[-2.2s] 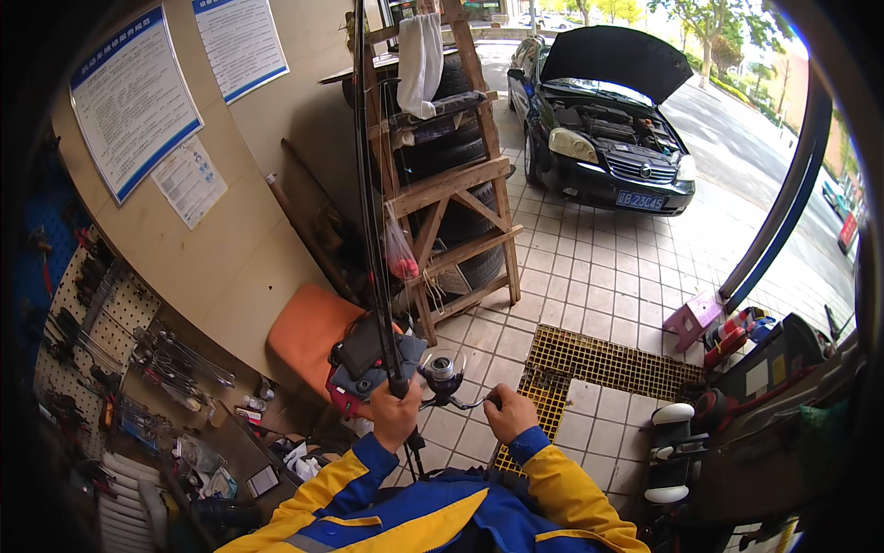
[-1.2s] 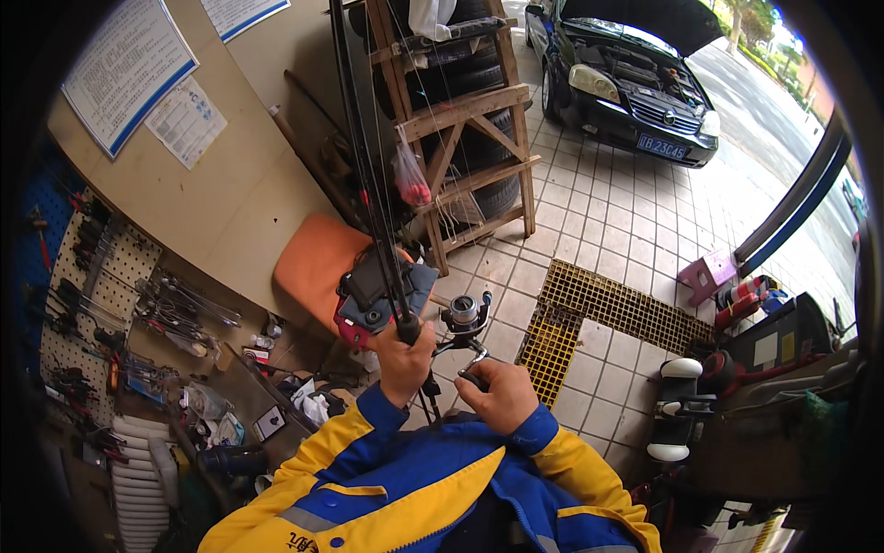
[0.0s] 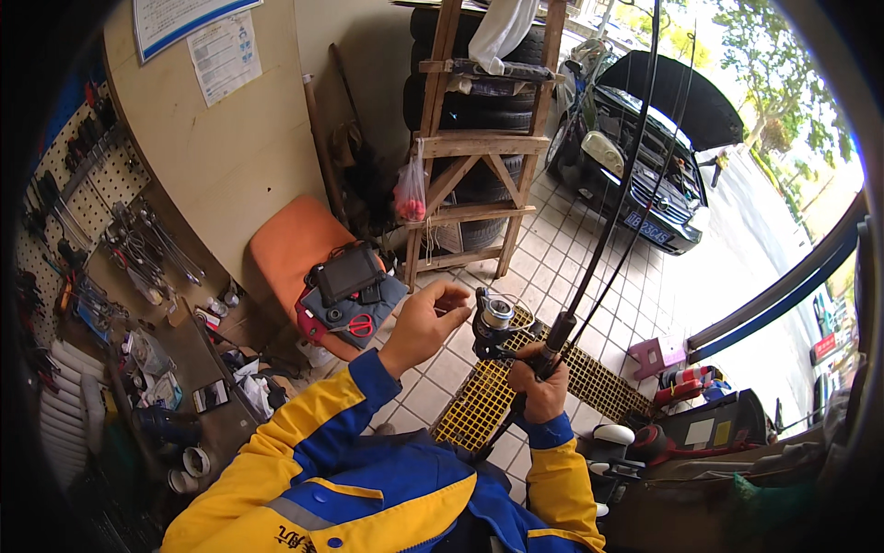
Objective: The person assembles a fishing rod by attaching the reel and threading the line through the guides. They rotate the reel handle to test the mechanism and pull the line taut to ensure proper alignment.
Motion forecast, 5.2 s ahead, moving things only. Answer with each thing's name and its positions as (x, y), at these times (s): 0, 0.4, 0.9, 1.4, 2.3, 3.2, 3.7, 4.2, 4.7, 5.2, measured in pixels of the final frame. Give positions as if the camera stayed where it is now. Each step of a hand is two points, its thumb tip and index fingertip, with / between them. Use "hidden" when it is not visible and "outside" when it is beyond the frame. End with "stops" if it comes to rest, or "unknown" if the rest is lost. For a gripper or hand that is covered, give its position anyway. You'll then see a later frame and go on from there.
black fishing rod with spinning reel: (562, 328) (573, 340) (572, 337) (567, 327) (575, 331) (573, 331) (505, 304) (442, 311) (428, 318) (426, 314)
left hand: (469, 310)/(467, 299) (483, 279)/(490, 285) (476, 261)/(483, 263) (476, 341)/(472, 327) (477, 335)/(487, 334) (483, 339)/(480, 330) (508, 353)/(502, 319) (452, 337)/(455, 340) (448, 349)/(448, 317) (445, 344)/(433, 303)
right hand: (515, 363)/(520, 355) (527, 380)/(530, 369) (527, 372)/(529, 365) (520, 364)/(524, 354) (530, 366)/(531, 356) (525, 362)/(528, 354) (478, 329)/(484, 323) (461, 386)/(475, 364) (472, 373)/(489, 331) (464, 370)/(469, 331)

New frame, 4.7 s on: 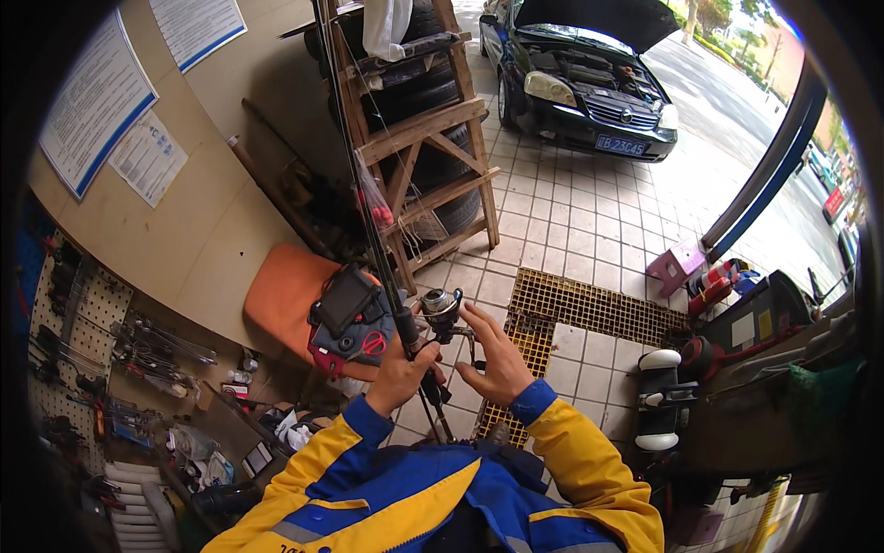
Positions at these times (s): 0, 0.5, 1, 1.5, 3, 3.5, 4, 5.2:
black fishing rod with spinning reel: (405, 322) (400, 319) (417, 326) (424, 334) (415, 337) (418, 338) (417, 333) (421, 330)
left hand: (434, 346)/(425, 313) (429, 341)/(406, 305) (440, 354)/(418, 303) (449, 360)/(430, 309) (442, 360)/(430, 313) (444, 360)/(426, 310) (444, 358)/(447, 345) (446, 357)/(434, 308)
right hand: (465, 361)/(465, 314) (457, 360)/(446, 321) (465, 356)/(469, 343) (485, 319)/(498, 316) (503, 342)/(498, 352) (483, 362)/(495, 368) (472, 376)/(482, 358) (482, 336)/(478, 340)

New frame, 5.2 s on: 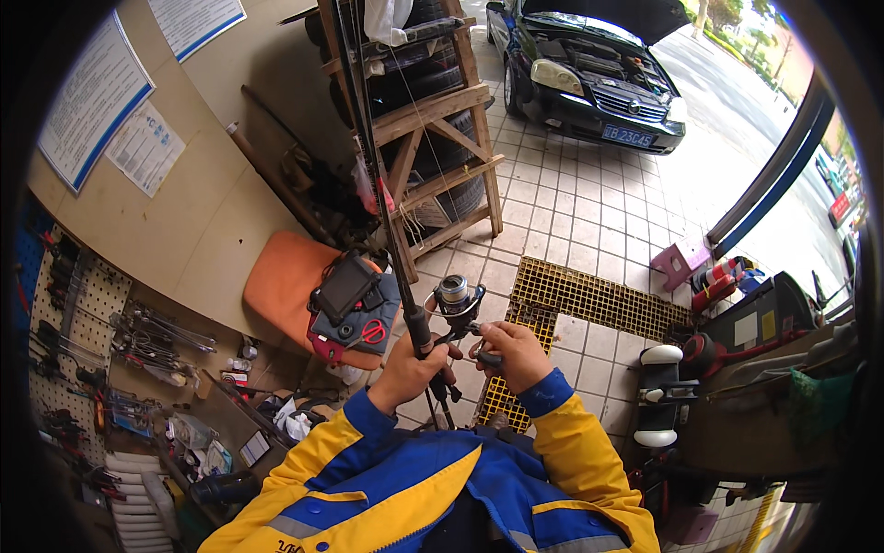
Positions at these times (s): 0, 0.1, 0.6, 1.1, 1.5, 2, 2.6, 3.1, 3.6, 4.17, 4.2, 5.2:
black fishing rod with spinning reel: (417, 322) (416, 323) (419, 326) (424, 330) (431, 331) (427, 328) (401, 317) (396, 322) (399, 333) (397, 332) (398, 332) (388, 325)
left hand: (442, 350)/(431, 299) (444, 354)/(437, 299) (446, 359)/(451, 301) (451, 357)/(441, 300) (457, 356)/(453, 311) (459, 352)/(462, 323) (443, 321)/(444, 313) (446, 329)/(438, 324) (442, 356)/(448, 328) (434, 335)/(445, 335) (434, 333)/(445, 334) (417, 330)/(431, 335)
right hand: (480, 329)/(477, 333) (484, 321)/(482, 320) (483, 325)/(464, 294) (478, 321)/(477, 300) (490, 324)/(494, 307) (475, 334)/(475, 313) (489, 339)/(480, 306) (479, 346)/(489, 321) (471, 362)/(481, 311) (470, 366)/(473, 329) (469, 366)/(473, 329) (478, 361)/(462, 345)

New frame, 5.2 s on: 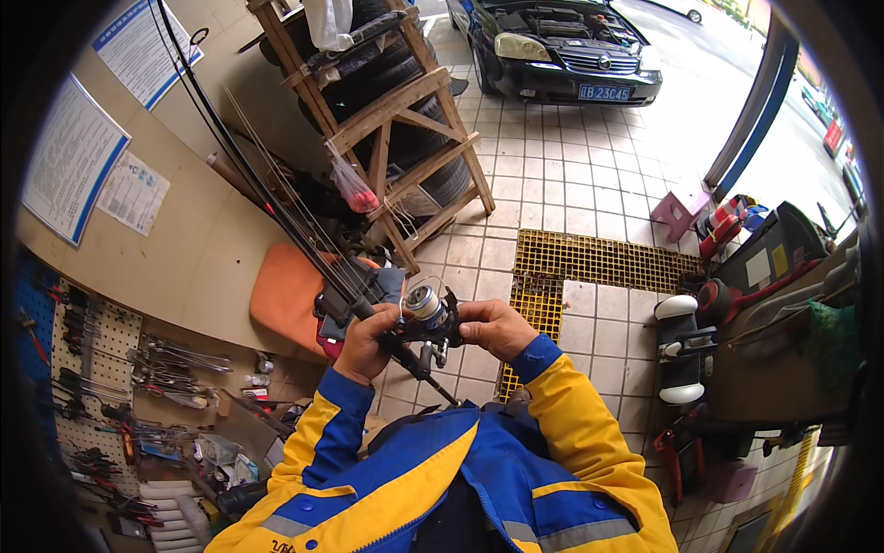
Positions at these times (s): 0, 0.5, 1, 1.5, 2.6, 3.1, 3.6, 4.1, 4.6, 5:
black fishing rod with spinning reel: (362, 307) (365, 302) (370, 295) (379, 300) (386, 307) (386, 301) (392, 295) (392, 285) (400, 290) (394, 294)
left hand: (390, 307)/(407, 311) (393, 303)/(409, 308) (397, 295)/(416, 299) (402, 299)/(417, 300) (421, 311)/(419, 302) (415, 305)/(413, 299) (415, 296)/(413, 280) (405, 266)/(413, 259) (410, 273)/(406, 252) (407, 281)/(406, 253)
right hand: (455, 329)/(439, 316) (460, 322)/(448, 315) (462, 327)/(455, 308) (469, 332)/(475, 307) (458, 280)/(462, 254) (453, 295)/(460, 263) (463, 282)/(468, 260) (470, 277)/(473, 262) (492, 294)/(488, 290) (474, 312)/(474, 307)

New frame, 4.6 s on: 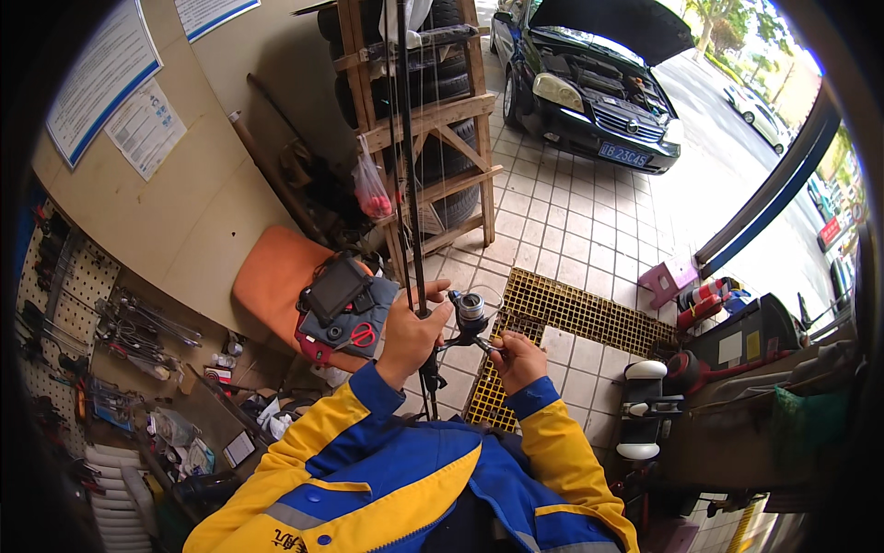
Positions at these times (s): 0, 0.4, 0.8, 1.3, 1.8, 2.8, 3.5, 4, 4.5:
black fishing rod with spinning reel: (423, 317) (418, 320) (414, 327) (426, 330) (420, 326) (409, 338) (413, 347) (411, 354) (416, 358)
left hand: (448, 307)/(445, 283) (442, 314)/(443, 284) (438, 321)/(444, 293) (448, 336)/(454, 311) (441, 329)/(447, 304) (433, 331)/(427, 301) (437, 344)/(451, 320) (407, 274)/(449, 285) (429, 290)/(441, 299)
right hand: (506, 337)/(503, 333) (490, 353)/(489, 348) (474, 358)/(488, 351) (474, 247)/(461, 231) (463, 310)/(454, 298) (465, 363)/(448, 377) (462, 390)/(465, 381) (458, 388)/(464, 383) (471, 373)/(480, 372)

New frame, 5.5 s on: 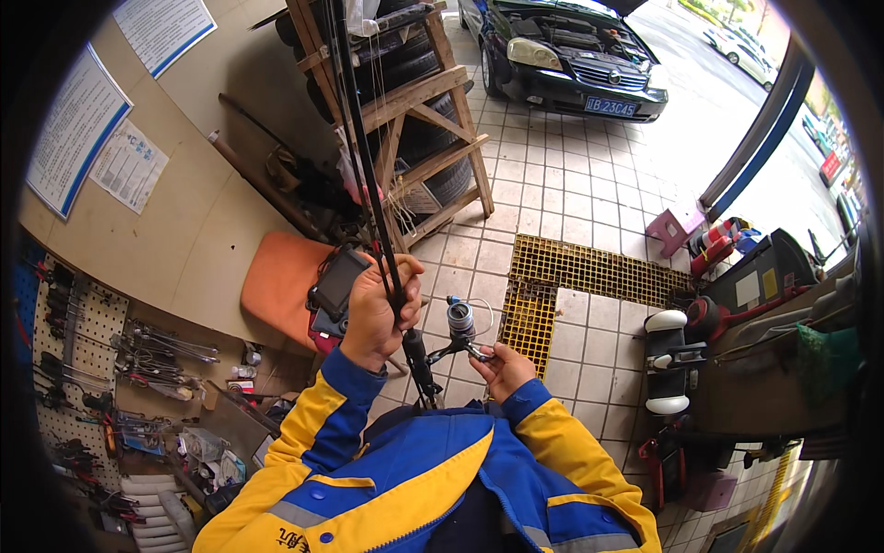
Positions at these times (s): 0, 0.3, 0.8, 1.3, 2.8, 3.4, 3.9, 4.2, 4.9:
black fishing rod with spinning reel: (410, 337) (410, 338) (407, 341) (406, 338) (400, 330) (399, 333) (398, 327) (398, 323) (436, 264)
left hand: (406, 265)/(416, 268) (402, 265)/(414, 270) (399, 268)/(411, 271) (397, 265)/(408, 270) (384, 252)/(397, 256) (371, 246)/(401, 241) (376, 250)/(391, 238) (377, 248)/(400, 255) (406, 189)/(421, 202)
right hand: (497, 343)/(492, 345) (485, 348)/(491, 338) (464, 351)/(477, 344) (464, 349)/(477, 347) (453, 341)/(466, 330) (485, 317)/(476, 337) (491, 331)/(477, 339) (488, 331)/(475, 338) (460, 318)/(470, 295)

